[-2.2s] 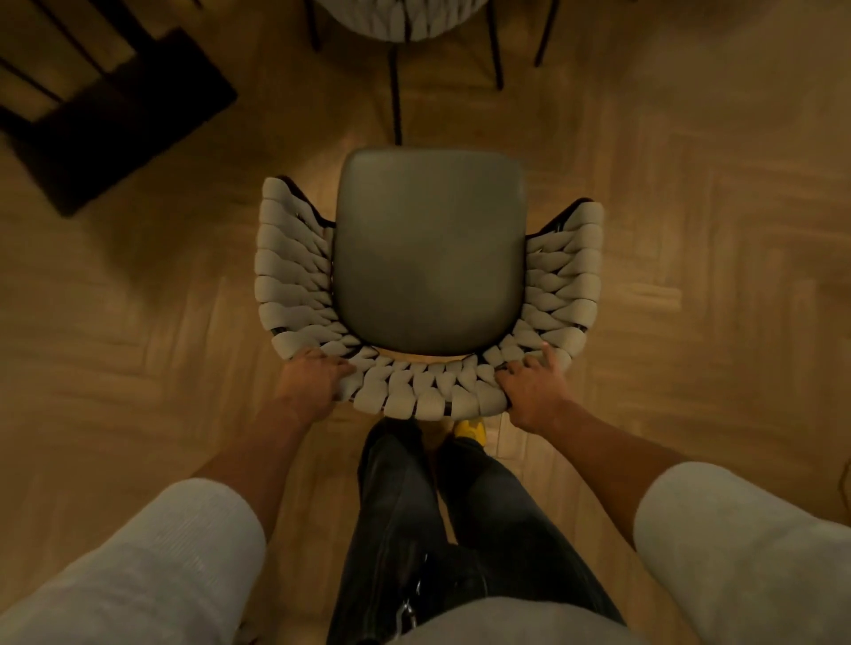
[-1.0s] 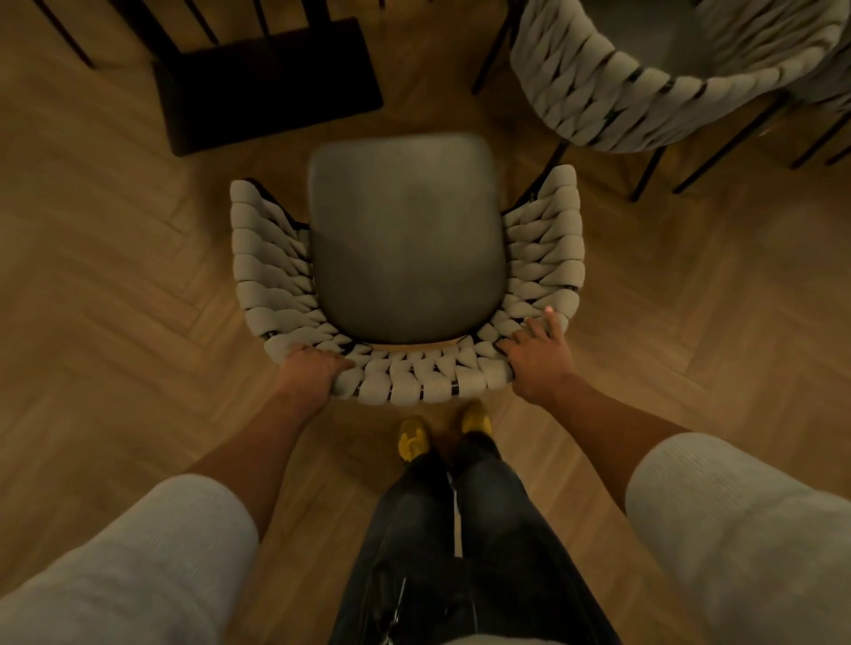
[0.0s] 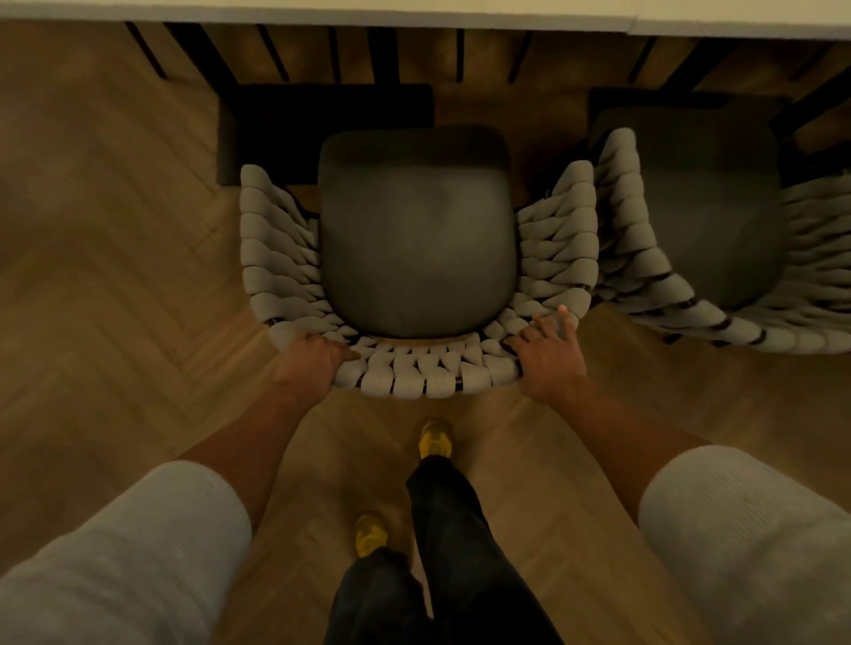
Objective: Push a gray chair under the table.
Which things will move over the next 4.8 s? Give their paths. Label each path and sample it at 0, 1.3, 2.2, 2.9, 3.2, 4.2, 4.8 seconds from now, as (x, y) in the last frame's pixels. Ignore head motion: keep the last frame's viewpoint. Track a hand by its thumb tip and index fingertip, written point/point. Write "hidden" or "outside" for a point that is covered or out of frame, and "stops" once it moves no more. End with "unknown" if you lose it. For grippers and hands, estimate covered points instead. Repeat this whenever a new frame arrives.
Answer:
gray woven-back chair: (419, 263) (428, 241) stops
gray woven-back chair: hidden outside outside outside outside outside (6, 538)
left hand: (341, 369)/(359, 353) (143, 605)/(138, 575) outside outside outside outside outside
right hand: (514, 368)/(507, 338) (322, 456)/(312, 411) outside outside outside outside outside

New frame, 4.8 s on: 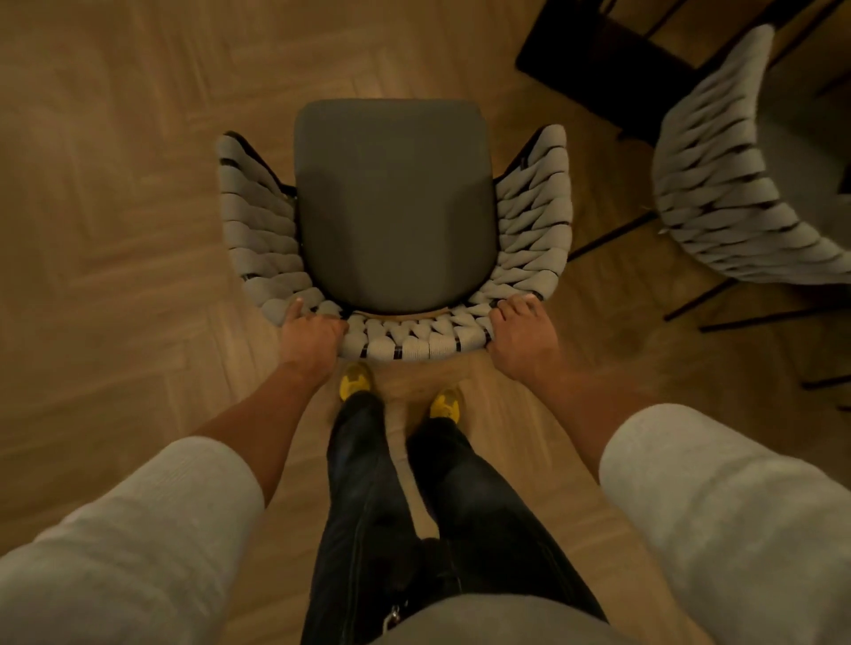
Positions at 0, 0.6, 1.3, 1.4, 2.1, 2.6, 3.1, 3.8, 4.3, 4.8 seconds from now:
gray woven-back chair: (395, 231) (473, 172) (516, 113) (519, 107) (533, 92) (553, 72) (553, 72) (553, 72) hidden hidden
left hand: (332, 341)/(347, 325) (374, 203)/(393, 202) (435, 99)/(453, 102) (438, 85)/(455, 89) (462, 33)/(474, 38) outside outside outside outside outside
right hand: (492, 338)/(498, 317) (511, 270)/(529, 253) (567, 169)/(585, 158) (568, 160)/(587, 149) (585, 121)/(601, 117) (582, 67)/(584, 71) outside outside outside outside

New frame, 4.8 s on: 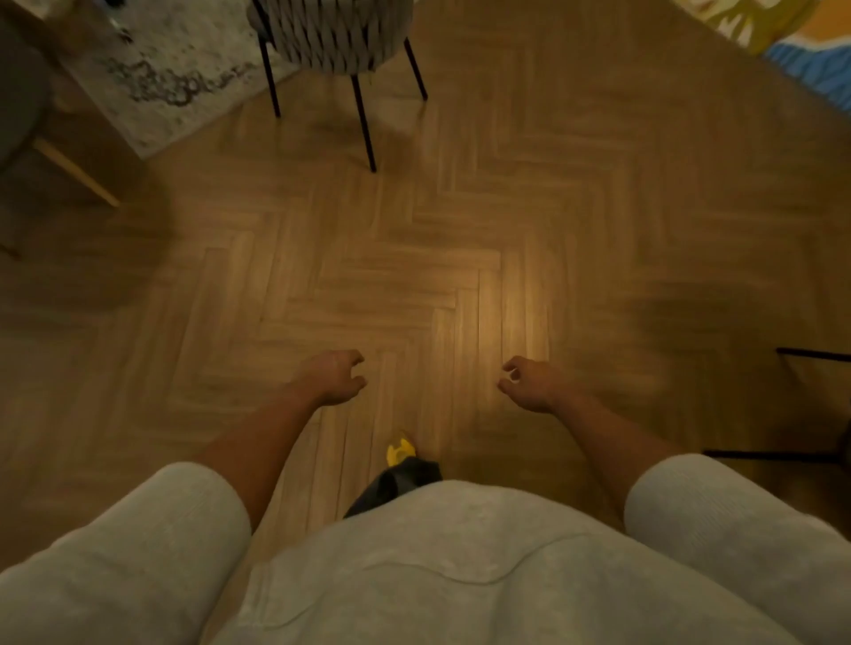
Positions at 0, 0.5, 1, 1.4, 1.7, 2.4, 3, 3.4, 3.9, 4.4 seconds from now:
gray woven-back chair: (335, 37) (335, 37) (335, 37) (335, 37) (335, 37) (333, 62) (345, 90) (339, 137) (363, 212) (383, 263)
left hand: (366, 378)/(358, 356) (318, 237)/(309, 219) (288, 110)/(280, 101) (317, 22)/(316, 15) outside outside outside/(392, 3) (427, 26)/(416, 31) (473, 71)/(456, 87) (488, 102)/(483, 130)
right hand: (498, 383)/(508, 371) (431, 235)/(445, 228) (390, 93)/(404, 91) (407, 32)/(425, 30) outside outside outside outside (428, 27)/(412, 36) (434, 71)/(419, 85)

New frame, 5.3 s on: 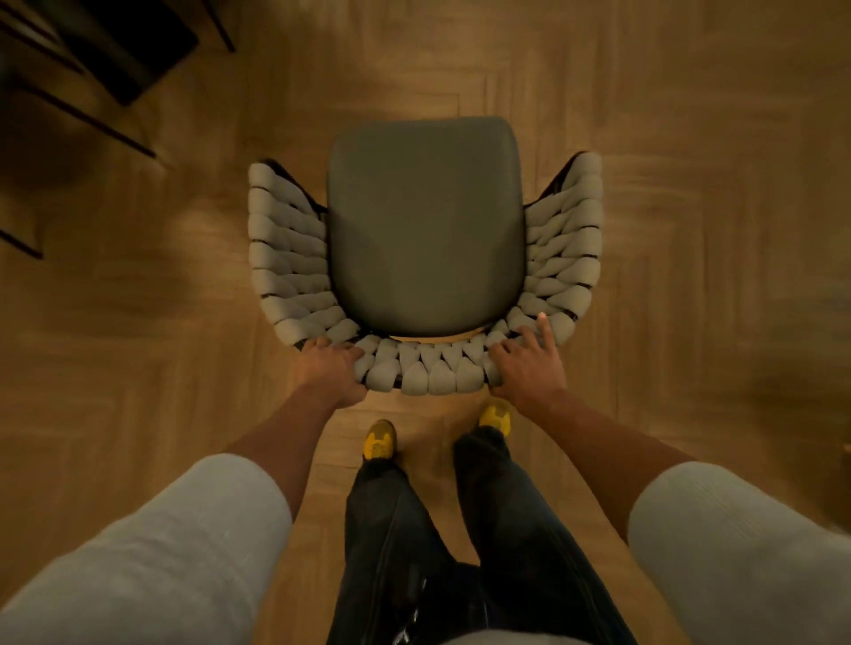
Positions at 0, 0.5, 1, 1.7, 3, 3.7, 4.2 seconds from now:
gray woven-back chair: (425, 255) (404, 214) (377, 181) (343, 124) (174, 76) (157, 77) (106, 39)
left hand: (364, 384)/(359, 355) (384, 340)/(375, 324) (396, 285)/(378, 274) (380, 203)/(365, 198) (157, 138)/(156, 137) (119, 135)/(119, 131) (74, 123)/(89, 110)
right hand: (494, 395)/(502, 360) (507, 303)/(502, 272) (495, 220)/(473, 194) (461, 123)/(436, 112) (240, 76)/(226, 62) (212, 71)/(201, 57) (167, 21)/(177, 25)

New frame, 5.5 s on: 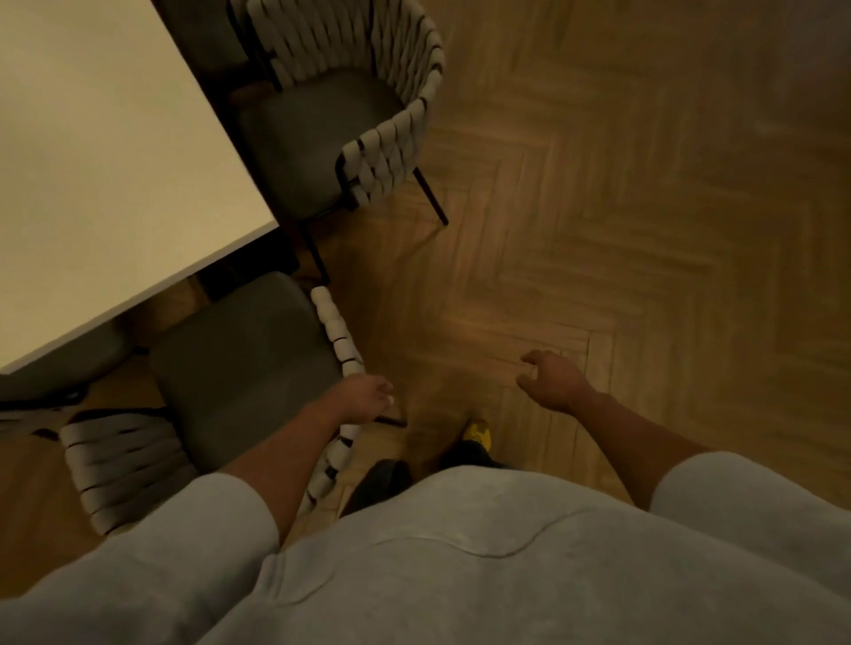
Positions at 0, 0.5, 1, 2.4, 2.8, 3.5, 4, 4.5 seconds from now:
gray woven-back chair: (339, 120) (339, 120) (339, 120) (342, 78) (347, 69) (350, 62) (358, 65) (356, 76)
left hand: (390, 396)/(388, 385) (437, 287)/(429, 284) (451, 169)/(445, 174) (381, 44)/(383, 82) (378, 58)/(394, 81) (407, 63)/(411, 90) (418, 73)/(420, 103) (407, 99)/(416, 123)
right hand: (518, 379)/(526, 359) (536, 264)/(544, 251) (538, 129)/(545, 135) outside outside outside outside outside

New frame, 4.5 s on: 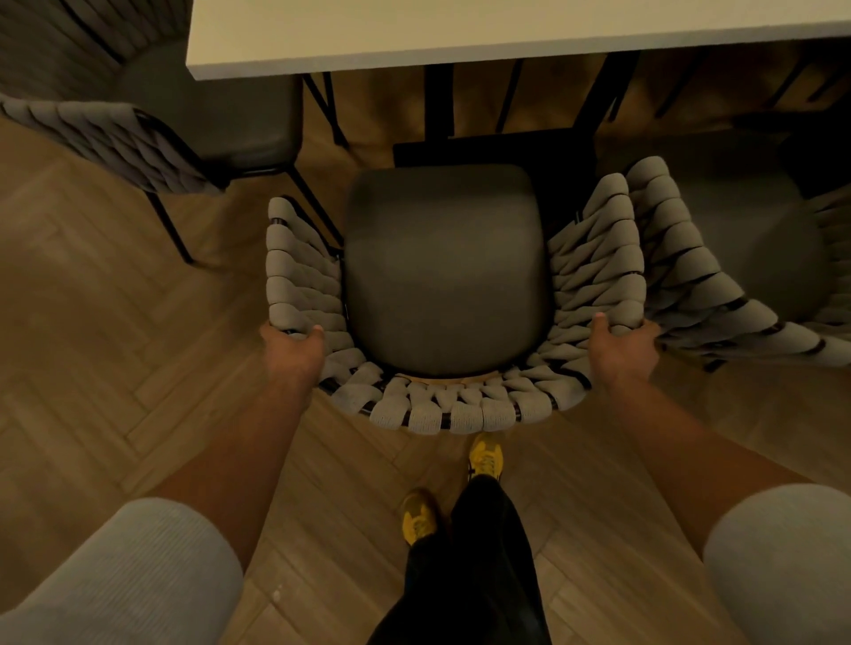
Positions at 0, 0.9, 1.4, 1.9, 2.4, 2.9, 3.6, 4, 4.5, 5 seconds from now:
gray woven-back chair: (738, 253) (738, 253) (738, 253) (738, 253) (738, 253) (738, 253) (738, 253) (738, 253) (714, 255) (694, 264)
gray woven-back chair: (449, 295) (446, 268) (440, 265) (435, 237) (438, 235) (427, 229) stops
left hand: (319, 324)/(287, 325) (305, 291)/(296, 288) (298, 277)/(285, 275) (300, 249)/(284, 256) (308, 239)/(280, 250) (388, 311)/(348, 284) (721, 377)/(688, 362) (830, 350)/(775, 331) (787, 289)/(722, 281) (756, 256)/(697, 252)
right hand: (602, 314)/(636, 323) (611, 260)/(624, 282) (595, 253)/(603, 275) (584, 228)/(597, 246) (578, 236)/(600, 249) (581, 308)/(595, 306) outside outside outside outside

